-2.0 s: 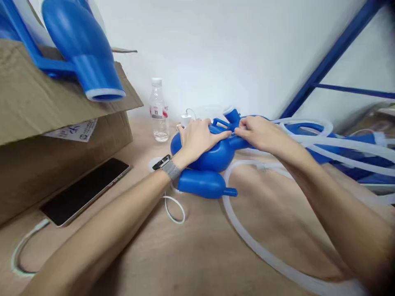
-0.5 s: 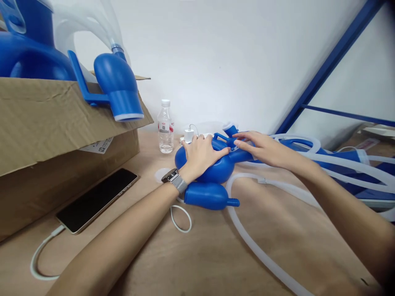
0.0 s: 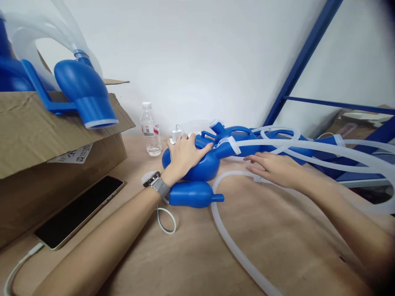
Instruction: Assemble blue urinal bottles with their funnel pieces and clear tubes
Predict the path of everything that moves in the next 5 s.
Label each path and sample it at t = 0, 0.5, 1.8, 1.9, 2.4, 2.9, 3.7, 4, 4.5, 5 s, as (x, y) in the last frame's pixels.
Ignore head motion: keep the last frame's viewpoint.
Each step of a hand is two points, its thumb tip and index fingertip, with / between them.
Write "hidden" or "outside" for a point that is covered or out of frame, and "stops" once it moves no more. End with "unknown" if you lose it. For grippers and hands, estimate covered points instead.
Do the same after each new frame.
blue funnel piece: (193, 194) (193, 194) (187, 187) (188, 188) (187, 189) (186, 190) (185, 184) (190, 185) (184, 193) (187, 201)
long clear tube: (244, 260) (244, 260) (274, 267) (273, 267) (274, 268) (274, 269) (271, 272) (277, 277) (280, 277) (287, 287)
left hand: (212, 143)/(196, 142) (208, 133)/(198, 128) (183, 200)/(183, 177) (184, 200)/(184, 177) (188, 203)/(183, 178) (185, 205)/(186, 175) (183, 197)/(186, 170) (189, 197)/(191, 169) (190, 209)/(181, 181) (192, 217)/(186, 191)

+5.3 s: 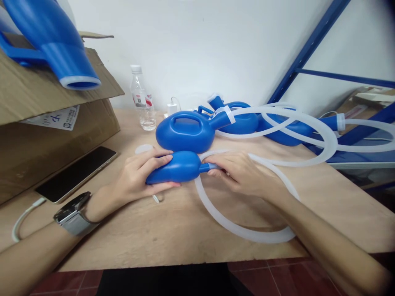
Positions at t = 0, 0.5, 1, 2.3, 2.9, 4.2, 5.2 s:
blue funnel piece: (177, 168) (178, 169) (171, 155) (178, 156) (180, 155) (180, 152) (178, 155)
long clear tube: (256, 235) (256, 238) (256, 236) (247, 241) stops
left hand: (178, 184)/(176, 161) (180, 187)/(175, 164) (176, 167)/(166, 142) (181, 169)/(172, 146) (179, 170)/(174, 150) (177, 167)/(174, 147) (173, 167)/(173, 150)
right hand: (208, 170)/(202, 166) (205, 175)/(202, 166) (218, 153)/(215, 145) (204, 154)/(208, 157) (205, 155)/(205, 157) (207, 150)/(205, 159) (204, 157)/(196, 164)

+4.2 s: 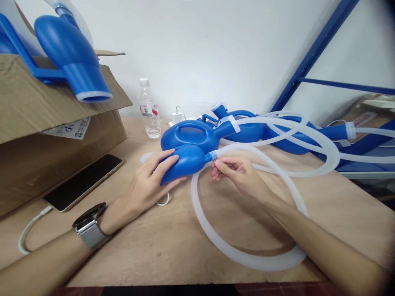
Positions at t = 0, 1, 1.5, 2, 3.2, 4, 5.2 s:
blue funnel piece: (185, 162) (183, 165) (181, 162) (178, 158) (199, 169) (214, 161) (213, 163)
long clear tube: (256, 261) (258, 263) (263, 271) (257, 237) (303, 182) (294, 230) (291, 230)
white plastic ring: hidden hidden hidden hidden (172, 176) (171, 180) (194, 163)
small metal hose clamp: (214, 156) (213, 161) (209, 158) (204, 150) hidden hidden hidden
left hand: (183, 177)/(180, 157) (178, 177)/(179, 160) (181, 175)/(176, 155) (178, 169)/(171, 148) (182, 179)/(184, 155) (178, 185)/(183, 175) (202, 174)/(198, 151)
right hand: (213, 160)/(211, 169) (210, 167)/(201, 174) (220, 187)/(206, 177) (265, 240)/(240, 207) (203, 171)/(196, 151) (208, 170)/(216, 146) (207, 176)/(214, 148)

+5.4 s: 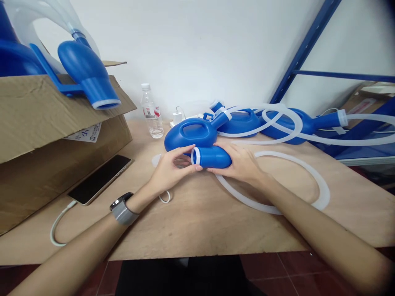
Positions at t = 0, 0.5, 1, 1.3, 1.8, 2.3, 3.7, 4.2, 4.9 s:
blue funnel piece: (213, 157) (214, 159) (215, 162) (217, 164) (222, 147) (224, 143) (211, 158) (211, 152) (210, 156)
long clear tube: (284, 210) (284, 210) (285, 211) (287, 211) (286, 210) (287, 210) (281, 208) (274, 211) (272, 214)
white plastic ring: (196, 157) (197, 159) (199, 164) (202, 167) (206, 148) (209, 140) (198, 162) hidden hidden
translucent white cap with strap: (157, 160) (157, 160) (157, 160) (157, 160) (163, 159) (167, 158) (194, 161) (191, 154) (188, 157)
left hand: (203, 167)/(197, 145) (204, 172)/(201, 147) (200, 173)/(204, 155) (194, 172)/(205, 161) (180, 157)/(179, 147) (171, 162)/(172, 155) (204, 161)/(193, 158) (198, 162)/(191, 147) (197, 157)/(195, 164)
right hand: (209, 167)/(214, 143) (209, 168)/(213, 145) (210, 174)/(210, 151) (211, 177)/(211, 153) (218, 156)/(223, 133) (216, 154)/(228, 134) (213, 161)/(213, 146) (208, 163)/(224, 133) (207, 171)/(221, 140)

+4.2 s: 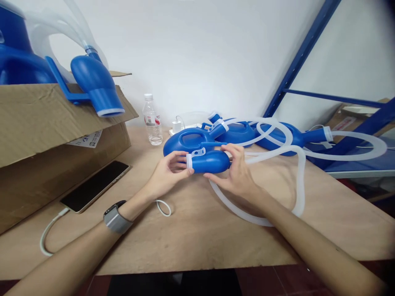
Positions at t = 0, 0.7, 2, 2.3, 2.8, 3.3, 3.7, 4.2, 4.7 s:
blue funnel piece: (209, 162) (208, 165) (206, 172) (206, 173) (205, 174) (205, 174) (214, 180) (212, 187) (211, 190)
long clear tube: (268, 222) (267, 225) (262, 225) (261, 224) (260, 225) (259, 224) (258, 225) (257, 227) (254, 228)
translucent white cap with strap: (189, 163) (187, 166) (180, 175) (183, 177) (183, 178) (183, 178) (190, 187) (189, 196) (187, 199)
left hand: (197, 171)/(190, 156) (195, 166)/(193, 173) (193, 162)/(189, 174) (193, 162)/(187, 174) (193, 161)/(188, 172) (194, 162)/(190, 173) (202, 170)/(196, 182) (202, 171)/(195, 184) (204, 172)/(198, 187)
right hand: (206, 173)/(221, 144) (204, 180)/(218, 150) (205, 184)/(216, 159) (205, 185)/(216, 162) (204, 187)/(212, 162) (200, 191)/(206, 160) (202, 181)/(215, 172) (202, 185)/(212, 180) (202, 187)/(213, 182)

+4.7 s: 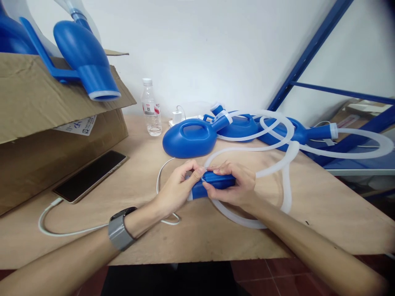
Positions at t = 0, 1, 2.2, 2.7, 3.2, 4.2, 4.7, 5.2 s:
blue funnel piece: (214, 183) (216, 182) (216, 185) (218, 185) (220, 175) (190, 151) (193, 157) (180, 141)
long clear tube: (259, 224) (259, 225) (260, 229) (255, 220) (252, 205) (259, 214) (273, 231) (263, 221)
translucent white cap with strap: (190, 193) (194, 194) (196, 198) (199, 199) (202, 183) (169, 159) (168, 161) (168, 165)
small metal hose clamp: hidden hidden hidden hidden hidden (216, 150) (224, 160) hidden
left hand: (207, 165)/(200, 180) (206, 168)/(205, 174) (205, 182)/(213, 178) (207, 184)/(214, 181) (212, 194)/(217, 160) (171, 140)/(177, 144) (159, 136)/(179, 142) (164, 133)/(178, 143)
right hand: (204, 180)/(216, 175) (208, 178)/(221, 174) (212, 180)/(222, 175) (215, 182)/(216, 178) (215, 170)/(219, 169) (221, 153)/(225, 134) (227, 148)/(227, 137) (206, 106)/(196, 76)

